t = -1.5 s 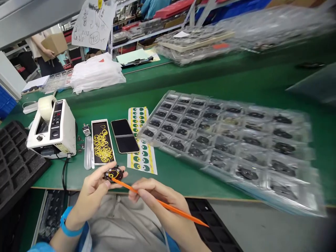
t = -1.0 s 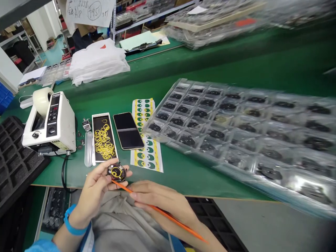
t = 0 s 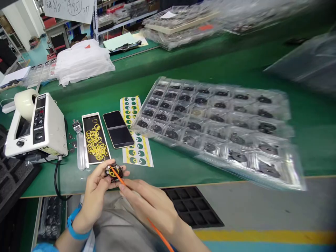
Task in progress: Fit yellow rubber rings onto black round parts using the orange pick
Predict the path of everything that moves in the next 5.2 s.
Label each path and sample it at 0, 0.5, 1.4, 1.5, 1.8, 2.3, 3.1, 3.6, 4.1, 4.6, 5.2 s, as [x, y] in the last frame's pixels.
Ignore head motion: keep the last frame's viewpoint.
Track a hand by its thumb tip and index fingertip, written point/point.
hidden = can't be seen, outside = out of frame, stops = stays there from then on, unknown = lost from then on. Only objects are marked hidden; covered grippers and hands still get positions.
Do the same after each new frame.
orange pick: [146, 218] [176, 208] [132, 190] [133, 190] [144, 172] [134, 160] [289, 156] [173, 177] [152, 174] [158, 205] [165, 218]
black round part: [114, 173] [106, 181] [114, 179] [114, 179] [102, 175] [107, 180] [109, 175] [126, 170] [112, 167] [121, 173] [115, 177]
yellow rubber ring: [113, 172] [105, 179] [112, 174] [112, 173] [115, 171] hidden hidden hidden hidden hidden hidden
thin black round cover: [238, 157] [238, 157] [238, 157] [238, 157] [238, 157] [238, 157] [228, 151] [154, 178] [125, 177] [133, 186] [134, 196]
left hand: [113, 174]/[115, 161] [117, 179]/[110, 177] [116, 186]/[119, 166] [115, 185]/[118, 165] [107, 184]/[106, 165] [112, 186]/[112, 172] [107, 177]/[111, 166] [134, 185]/[140, 178] [122, 176]/[120, 181] [125, 180]/[128, 177] [126, 194]/[131, 193]
right hand: [131, 191]/[118, 191] [176, 200]/[143, 195] [121, 173]/[119, 180] [121, 176]/[120, 184] [117, 169]/[124, 179] [132, 156]/[124, 155] [236, 149]/[232, 155] [150, 175]/[161, 186] [133, 173]/[129, 175] [141, 184]/[130, 187] [139, 196]/[132, 197]

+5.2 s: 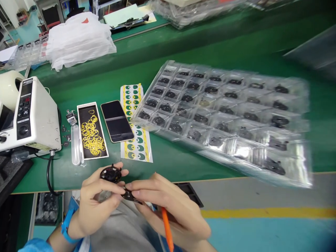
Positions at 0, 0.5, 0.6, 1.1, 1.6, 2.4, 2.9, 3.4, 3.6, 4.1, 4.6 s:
orange pick: [166, 223] [166, 229] [163, 225] [152, 182] [142, 173] [132, 174] [130, 168] [138, 206] [141, 194] [136, 187] [135, 187]
black round part: [111, 175] [110, 179] [111, 178] [114, 176] [114, 177] [112, 173] [113, 175] [103, 176] [105, 176] [107, 178] [107, 179]
thin black round cover: [131, 196] [131, 202] [130, 199] [117, 173] [117, 173] [116, 171] [117, 174] [107, 176] stops
left hand: [122, 193]/[129, 194] [121, 196]/[128, 200] [121, 196]/[124, 194] [112, 185]/[114, 162] [111, 187]/[117, 162] [113, 174]/[115, 163] [113, 173]/[116, 166] [109, 172]/[105, 175] [111, 173]/[102, 175] [108, 177]/[112, 167] [107, 178]/[113, 169]
right hand: [136, 195]/[130, 200] [136, 197]/[126, 202] [136, 196]/[128, 200] [122, 177]/[124, 186] [118, 172]/[120, 182] [120, 170]/[122, 177] [116, 169]/[122, 178] [118, 185]/[111, 183] [118, 180]/[112, 180] [116, 177]/[111, 177] [116, 180]/[109, 178]

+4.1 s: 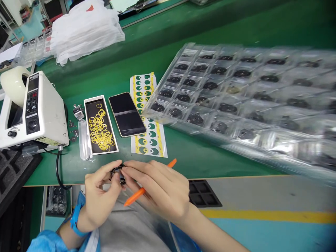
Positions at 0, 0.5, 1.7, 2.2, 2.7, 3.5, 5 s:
orange pick: [150, 183] [149, 183] [147, 197] [152, 193] [156, 193] [149, 187] [149, 182]
black round part: [118, 174] [117, 174] [112, 181] [117, 177] stops
thin black round cover: [118, 172] [118, 173] [113, 180] [119, 177] [122, 177] [122, 177] [119, 176]
left hand: [119, 172]/[122, 162] [117, 173]/[123, 164] [118, 181]/[112, 179] [127, 179]/[121, 178] [128, 174]/[123, 177] [126, 173]/[126, 178] [110, 185]/[120, 180]
right hand: [127, 172]/[122, 172] [127, 175]/[120, 173] [127, 180]/[124, 187] [127, 177]/[136, 194] [130, 178]/[138, 193] [128, 178]/[135, 189] [128, 177]/[127, 183]

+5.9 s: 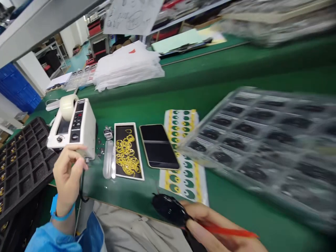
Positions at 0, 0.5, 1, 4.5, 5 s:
orange pick: [194, 226] [204, 229] [201, 229] hidden hidden
black round part: [157, 207] [174, 215] [172, 216] [180, 111] [180, 111]
thin black round cover: [158, 206] [174, 214] [172, 215] [180, 111] [180, 111]
black round part: hidden hidden hidden [7, 211] [58, 188]
yellow rubber ring: hidden hidden hidden [8, 210] [58, 187]
left hand: [82, 156]/[86, 168] [158, 209]/[149, 220] [152, 206]/[143, 216] [6, 206]/[6, 207] [51, 183]/[57, 179]

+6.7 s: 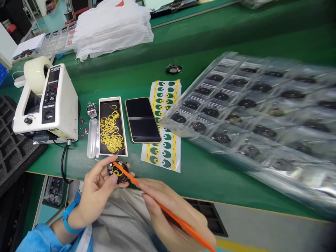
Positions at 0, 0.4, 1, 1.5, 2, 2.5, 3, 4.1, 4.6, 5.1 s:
orange pick: [164, 208] [152, 211] [198, 219] [142, 193] [144, 192] [138, 152] outside [181, 183] [177, 201] [169, 191]
black round part: [118, 172] [117, 174] [112, 178] [121, 177] [116, 170] [111, 173] [111, 170] [140, 170] [126, 171] [122, 175]
yellow rubber ring: [118, 172] [115, 174] [111, 176] [121, 177] [122, 182] hidden hidden hidden hidden hidden
thin black round cover: hidden hidden hidden hidden hidden hidden hidden [155, 184] [137, 188] [126, 176]
left hand: [118, 174]/[118, 157] [115, 168]/[119, 160] [123, 175]/[120, 176] [122, 186]/[132, 166] [115, 178]/[122, 158] [114, 181]/[118, 165] [114, 173]/[115, 162] [151, 189]/[150, 187] [139, 184]/[131, 190] [122, 180]/[125, 160]
right hand: [143, 193]/[133, 186] [143, 202]/[125, 196] [200, 219]/[161, 207] [132, 178]/[126, 175] [127, 181]/[131, 193] [129, 152]/[127, 156] outside [153, 181]/[158, 189] [150, 185]/[138, 184] [144, 182]/[133, 183]

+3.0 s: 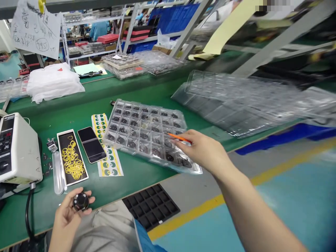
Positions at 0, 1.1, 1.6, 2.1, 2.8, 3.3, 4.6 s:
orange pick: [180, 138] [121, 189] [123, 205] [118, 199] [111, 197] [105, 194] [109, 219]
black round part: [81, 202] [99, 191] [90, 196] [88, 201] [92, 206] [92, 203] [83, 205]
thin black round cover: hidden [109, 197] [100, 208] [91, 202] [94, 201] [93, 199] [86, 203]
left hand: [83, 203]/[83, 191] [108, 204]/[109, 202] [99, 203]/[98, 214] [89, 208]/[88, 186] [94, 219]/[94, 191] [93, 214]/[90, 187] [86, 201]/[83, 207]
right hand: [169, 139]/[171, 142] [106, 195]/[114, 202] [109, 201]/[99, 204] [104, 200]/[97, 205] [95, 203]/[98, 213] [94, 197]/[96, 206] [96, 206]/[93, 203]

